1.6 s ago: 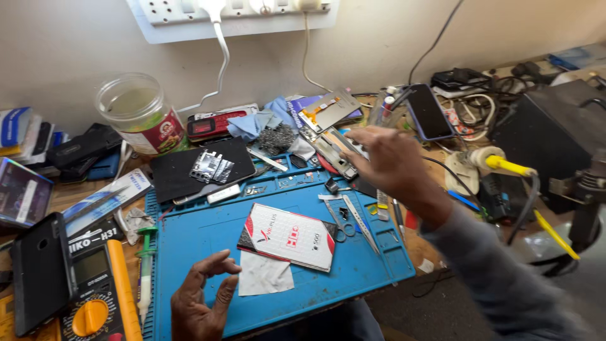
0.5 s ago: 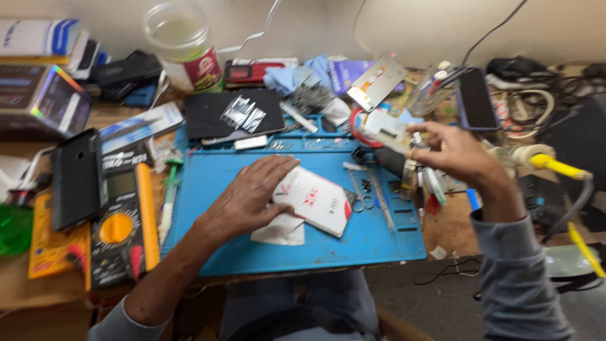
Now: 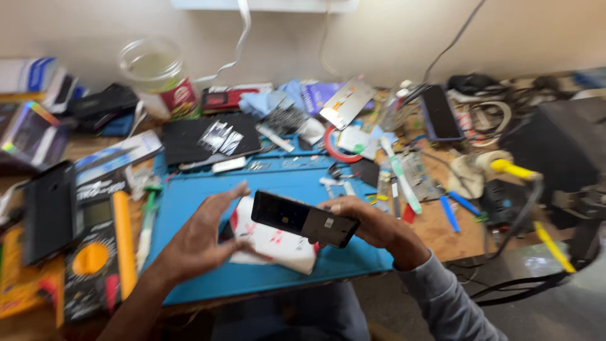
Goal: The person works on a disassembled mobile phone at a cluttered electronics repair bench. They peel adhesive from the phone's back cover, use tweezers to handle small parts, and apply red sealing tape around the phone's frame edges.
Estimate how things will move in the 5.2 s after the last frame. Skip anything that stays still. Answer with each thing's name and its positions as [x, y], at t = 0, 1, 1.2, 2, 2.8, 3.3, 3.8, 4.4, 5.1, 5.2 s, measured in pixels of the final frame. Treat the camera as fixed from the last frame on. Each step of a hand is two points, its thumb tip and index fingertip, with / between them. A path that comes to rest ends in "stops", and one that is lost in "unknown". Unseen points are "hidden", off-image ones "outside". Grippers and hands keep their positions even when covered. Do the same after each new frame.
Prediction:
black and silver phone frame: [304, 219] [278, 224] [275, 220] [270, 224] stops
red tape roll: [344, 144] [344, 144] [344, 144] [344, 144] [307, 175] [258, 179] [254, 173] [248, 147] [246, 145] [242, 142]
white and red screen protector pack: [275, 242] [276, 230] [274, 227] [261, 249] stops
left hand: [252, 243]/[247, 188] [250, 253]/[244, 184] [244, 242]/[242, 181] [242, 252]/[219, 201] [253, 199]/[248, 161] [223, 166]/[237, 168] [221, 143]/[237, 146] [229, 130]/[238, 135] [218, 121]/[228, 131] [220, 122]/[228, 130]
right hand: [338, 206]/[314, 215] [306, 253]/[306, 204] [306, 248]/[308, 194] [354, 147]/[354, 135] [329, 166]/[328, 157] [290, 199]/[276, 204] [275, 184]/[263, 186] [263, 151]/[253, 152] [265, 158]/[257, 156] [262, 154]/[252, 153]

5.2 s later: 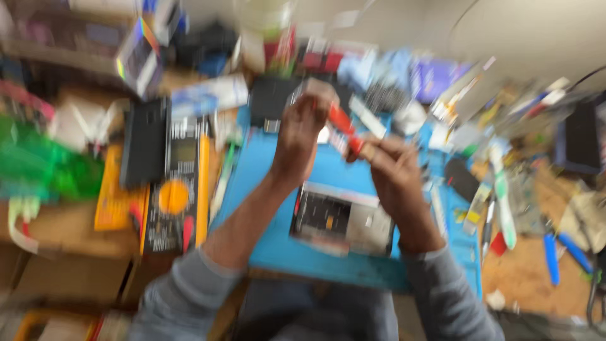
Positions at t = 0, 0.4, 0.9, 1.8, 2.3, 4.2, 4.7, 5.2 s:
red tape roll: [341, 128] [338, 138] [349, 135] [344, 143] [340, 147] [333, 147] [325, 139] [328, 130]
left hand: [329, 105]/[332, 114] [328, 113]/[332, 114] [348, 121]/[344, 119] [355, 129]/[349, 125] [347, 121]/[346, 125] [323, 98]/[340, 122] [316, 94]/[329, 112] [316, 87]/[331, 104]
right hand: [366, 150]/[352, 145] [358, 153]/[370, 125] [357, 145]/[369, 134] [364, 146]/[364, 139] [363, 151]/[359, 135] unknown

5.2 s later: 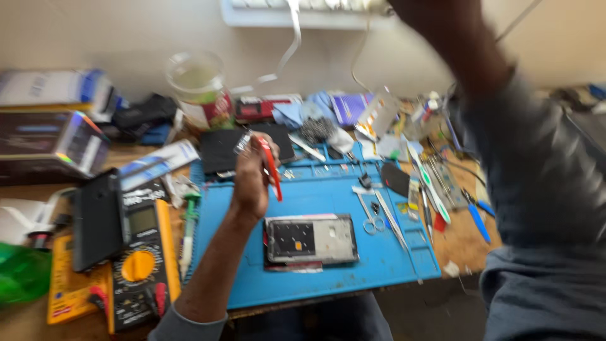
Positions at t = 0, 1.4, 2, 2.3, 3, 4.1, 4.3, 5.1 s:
red tape roll: [271, 168] [296, 195] [294, 182] [295, 188] hidden hidden hidden hidden
left hand: [252, 136]/[269, 146] [299, 161]/[307, 168] [304, 207]/[300, 164] [298, 202]/[305, 177] [286, 211]/[305, 206] [250, 221]/[259, 225] [249, 218]/[257, 223] [251, 220]/[263, 224]
right hand: [362, 10]/[359, 6] [312, 177]/[313, 170] [314, 157]/[316, 156] [321, 167]/[319, 168] [341, 200]/[340, 196] [349, 227]/[342, 217] [348, 229]/[342, 218] [346, 232]/[338, 219]

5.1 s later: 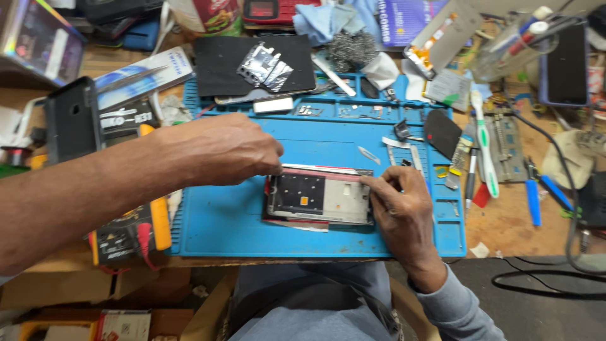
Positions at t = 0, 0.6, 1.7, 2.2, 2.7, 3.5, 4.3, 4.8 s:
left hand: [258, 163]/[273, 169] [255, 164]/[267, 168] [259, 166]/[271, 166] [259, 167]/[269, 168] [261, 171]/[264, 169] [255, 176]/[259, 175] [261, 176]/[252, 172] [255, 174]/[257, 171]
right hand: [372, 193]/[366, 177] [367, 190]/[364, 178] [371, 192]/[367, 179] [370, 192]/[366, 179] [368, 191]/[364, 179] [379, 174]/[378, 164] [328, 201]/[320, 174] [330, 194]/[320, 171]

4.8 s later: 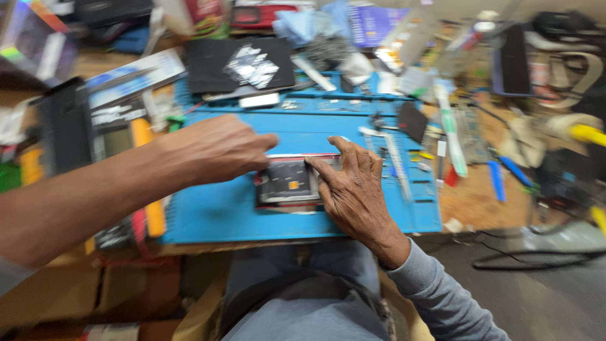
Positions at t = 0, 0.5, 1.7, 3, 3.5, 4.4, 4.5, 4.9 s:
small steel scissors: [374, 152] [385, 157] [408, 157] [385, 221] [388, 224] [280, 176] [280, 175] [277, 172]
left hand: [254, 164]/[255, 162] [257, 157]/[264, 155] [243, 149]/[259, 148] [255, 154]/[263, 151] [258, 153]/[266, 155] [267, 145]/[261, 146] stops
right hand: [323, 181]/[314, 160] [386, 182]/[382, 171] [412, 183]/[414, 178] [410, 238]/[403, 220] [400, 238]/[395, 223] [286, 205]/[313, 197] [285, 204]/[313, 194] [287, 200]/[312, 189]

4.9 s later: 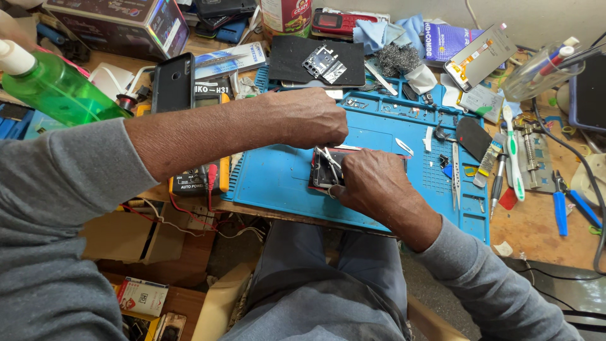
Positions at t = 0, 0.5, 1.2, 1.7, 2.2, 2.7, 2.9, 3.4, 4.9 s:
red tape roll: hidden hidden hidden hidden [274, 132] [245, 135] [250, 134] [284, 142] [311, 182]
small steel scissors: [332, 165] [332, 159] [331, 156] [331, 156] [347, 145] [323, 158] [322, 155] [426, 152] [442, 184]
left hand: [325, 138]/[324, 138] [325, 137]/[332, 139] [325, 136]/[337, 136] [317, 135]/[317, 135] [299, 130]/[303, 133] [273, 134]/[280, 125] [277, 133]/[281, 122] [292, 142]/[299, 125] [314, 189]/[304, 179]
right hand: [337, 193]/[362, 186] [334, 191]/[356, 170] [335, 190]/[357, 167] [337, 189]/[354, 167] [351, 175]/[359, 155] [328, 182]/[324, 146] [329, 172]/[323, 138] [419, 172]/[432, 160] [331, 190]/[328, 171]

